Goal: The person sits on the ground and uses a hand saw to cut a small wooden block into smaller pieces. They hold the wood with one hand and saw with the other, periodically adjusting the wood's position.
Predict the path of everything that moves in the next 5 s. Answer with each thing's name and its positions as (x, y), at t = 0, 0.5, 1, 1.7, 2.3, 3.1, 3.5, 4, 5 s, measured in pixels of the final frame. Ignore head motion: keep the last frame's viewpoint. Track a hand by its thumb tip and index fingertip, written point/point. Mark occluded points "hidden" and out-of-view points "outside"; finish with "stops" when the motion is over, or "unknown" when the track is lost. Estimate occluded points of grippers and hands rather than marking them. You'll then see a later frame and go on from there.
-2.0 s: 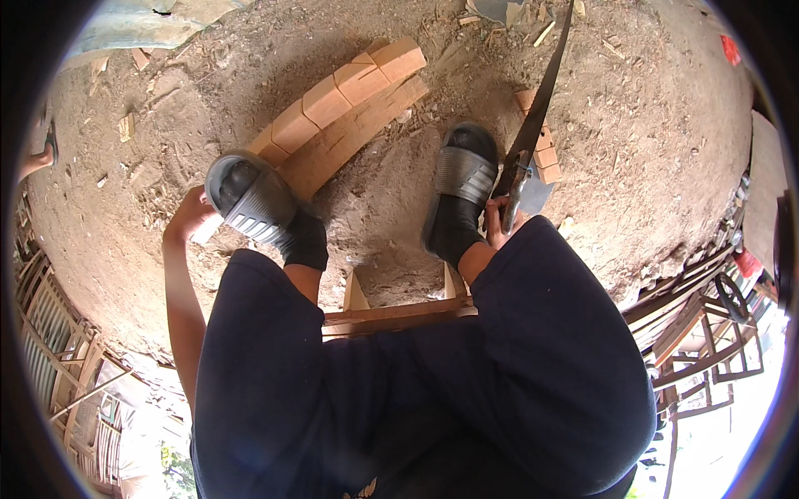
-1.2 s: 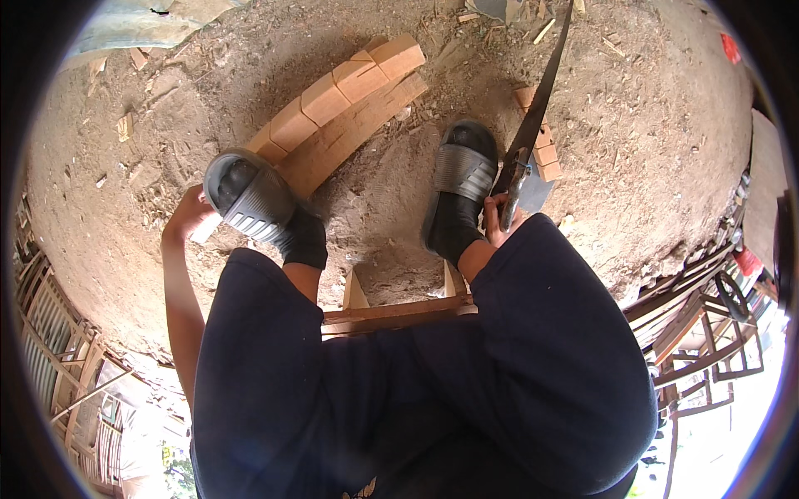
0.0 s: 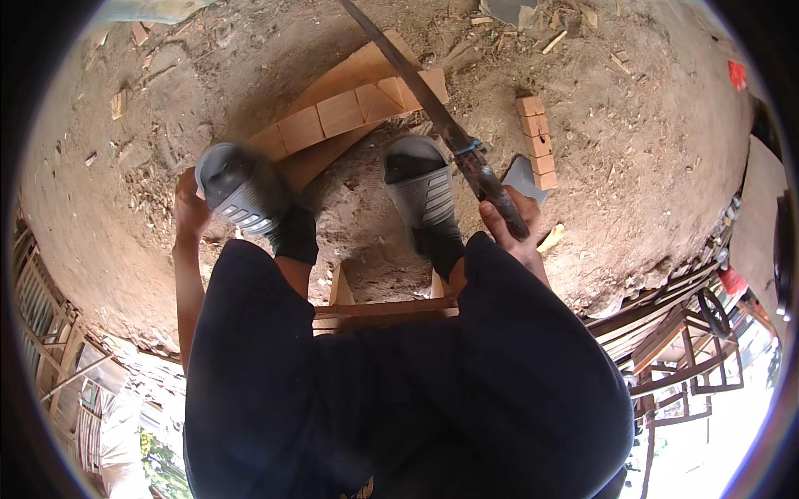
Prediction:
hand saw: (433, 107) (414, 114) (437, 152) (438, 150) (450, 141) (403, 105) (400, 105) (404, 107) (498, 114)
long wooden beam with saw cuts: (306, 127) (300, 120) (297, 115) (294, 109) (306, 115) (298, 108) (297, 105) (279, 101) (329, 117)
left hand: (218, 183)/(210, 168) (230, 178)/(215, 151) (232, 174)/(214, 140) (223, 179)/(206, 150) (230, 183)/(211, 152) (220, 183)/(204, 154) (219, 179)/(202, 149) (215, 180)/(193, 145) (316, 161)/(296, 77)
right hand: (480, 203)/(489, 214) (456, 201)/(465, 207) (484, 246)/(484, 240) (488, 239)/(487, 239) (503, 232)/(507, 226) (475, 208)/(468, 178) (477, 203)/(473, 190) (473, 196)/(464, 183) (531, 210)/(528, 201)

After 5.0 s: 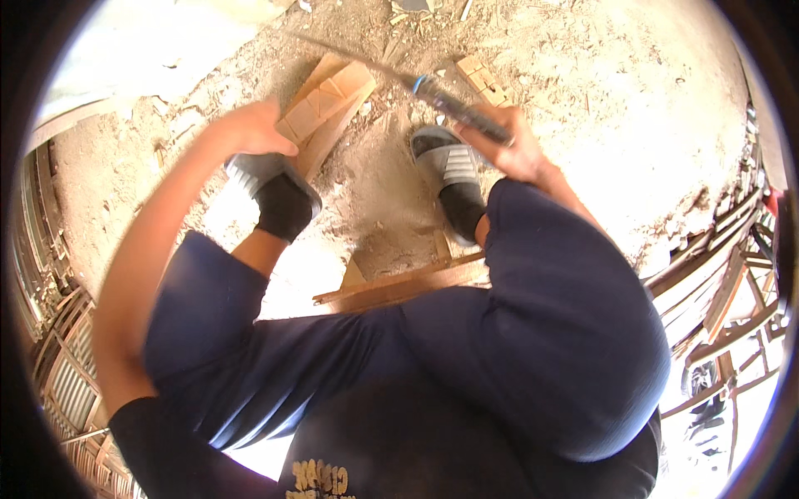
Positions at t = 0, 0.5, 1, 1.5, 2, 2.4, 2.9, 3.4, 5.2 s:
hand saw: (390, 71) (341, 111) (337, 106) (381, 125) (374, 123) (387, 133) (395, 119) (384, 117) (406, 135)
left hand: (287, 159)/(265, 109) (330, 133)/(289, 102) (331, 128)/(293, 113) (336, 124)/(294, 116) (333, 125)/(292, 117) (329, 127)/(289, 116) (330, 121)/(288, 111) (327, 121)/(285, 115) (318, 127)/(278, 120)
right hand: (459, 135)/(460, 132) (414, 163)/(418, 158) (408, 154)/(411, 147) (459, 181)/(463, 180) (446, 176)/(448, 173) (461, 186)/(465, 183) (457, 167)/(461, 167) (457, 163)/(456, 160) (501, 187)/(508, 181)

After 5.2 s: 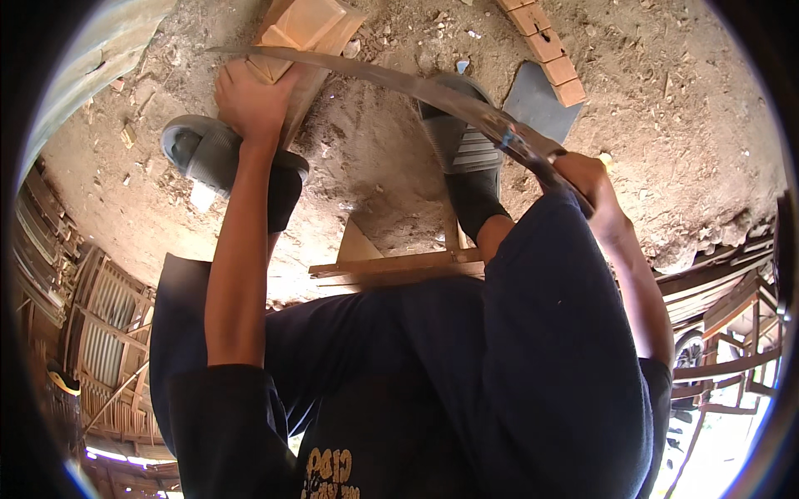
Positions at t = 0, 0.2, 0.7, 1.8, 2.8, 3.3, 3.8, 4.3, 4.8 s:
hand saw: (424, 90) (321, 67) (290, 64) (413, 86) (414, 88) (335, 64) (338, 69) (341, 67) (330, 58)
long wooden beam with saw cuts: (260, 87) (263, 85) (258, 84) (271, 82) (269, 78) (268, 74) (250, 103) stops
left hand: (306, 62)/(251, 63) (308, 65)/(253, 61) (293, 70)/(246, 62) (314, 56)/(258, 50) (310, 61)/(256, 55) (291, 79)/(254, 56) (257, 305)/(248, 289) (272, 322)/(267, 312) (288, 273)/(289, 265)
right hand: (544, 193)/(555, 183) (433, 155)/(435, 138) (402, 124)/(406, 115) (516, 191)/(521, 179) (529, 195)/(533, 192) (414, 118)/(414, 104) (414, 116)/(415, 106) stops

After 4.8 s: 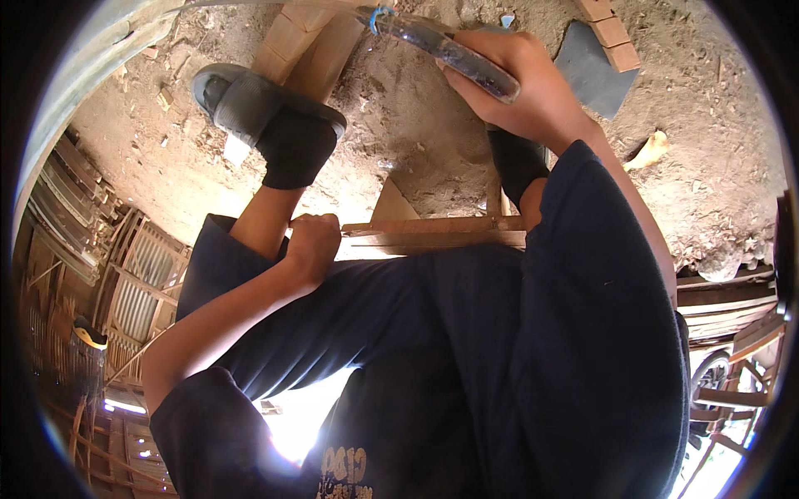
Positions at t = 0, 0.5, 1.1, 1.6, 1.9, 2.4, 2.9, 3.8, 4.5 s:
hand saw: (352, 10) (416, 25) (356, 9) (344, 18) (432, 35) (449, 46) (439, 45) (419, 21) (428, 24)
long wooden beam with saw cuts: (275, 57) (274, 39) (274, 52) (281, 52) (289, 49) (289, 46) (298, 42) stops
left hand: (319, 237)/(321, 229) (326, 36)/(272, 14) (361, 33)/(290, 15) (358, 27)/(294, 14) (367, 21)/(300, 9) (363, 33)/(291, 15) (363, 29)/(299, 13) (344, 17)/(283, 15) (346, 20)/(285, 18)
right hand: (446, 68)/(452, 62) (533, 118)/(538, 115) (470, 74)/(470, 67) (442, 89)/(442, 74) (543, 132)/(539, 115) (571, 156)/(579, 157) (549, 160)/(550, 148) (544, 120)/(552, 117) (562, 122)/(569, 118)

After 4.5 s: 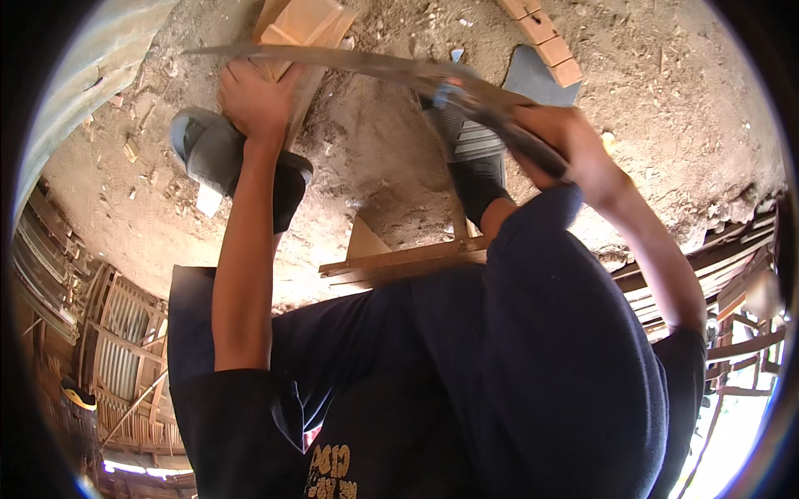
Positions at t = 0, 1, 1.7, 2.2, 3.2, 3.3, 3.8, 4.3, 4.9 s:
hand saw: (390, 69) (375, 59) (342, 58) (358, 60) (395, 76) (413, 79) (409, 82) (417, 81) (324, 57)
left hand: (307, 63)/(249, 64) (295, 60)/(243, 60) (294, 69)/(245, 61) (299, 63)/(249, 61) (289, 63)/(239, 59) (287, 72)/(236, 69) (295, 70)/(242, 68) (304, 66)/(250, 62) (296, 65)/(245, 60)
right hand: (516, 148)/(522, 143) (487, 128)/(485, 117) (439, 135)/(438, 119) (458, 129)/(446, 104) (506, 159)/(507, 151) (528, 164)/(532, 158) (515, 162)/(520, 156) (528, 164)/(531, 164) (435, 128)/(432, 106)

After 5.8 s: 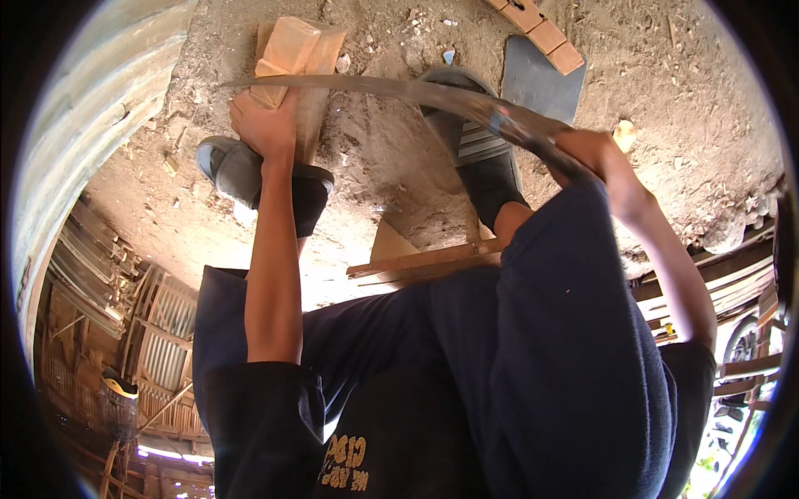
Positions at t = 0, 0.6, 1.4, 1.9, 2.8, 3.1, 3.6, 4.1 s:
hand saw: (417, 91) (377, 87) (379, 91) (412, 96) (343, 89) (329, 95) (312, 100) (299, 90)
long wooden beam with saw cuts: (267, 105) (272, 107) (281, 108) (271, 113) (275, 120) (280, 113) stops
left hand: (301, 85)/(254, 89) (303, 84)/(259, 91) (327, 99)/(264, 86) (319, 100)/(258, 92) (323, 92)/(266, 89) (323, 87)/(269, 86) stops
right hand: (554, 167)/(566, 166) (496, 155)/(499, 144) (503, 163)/(512, 157) (554, 181)/(572, 179) (442, 159)/(460, 152) (428, 156)/(448, 147) (404, 163)/(417, 150) (392, 148)/(407, 135)

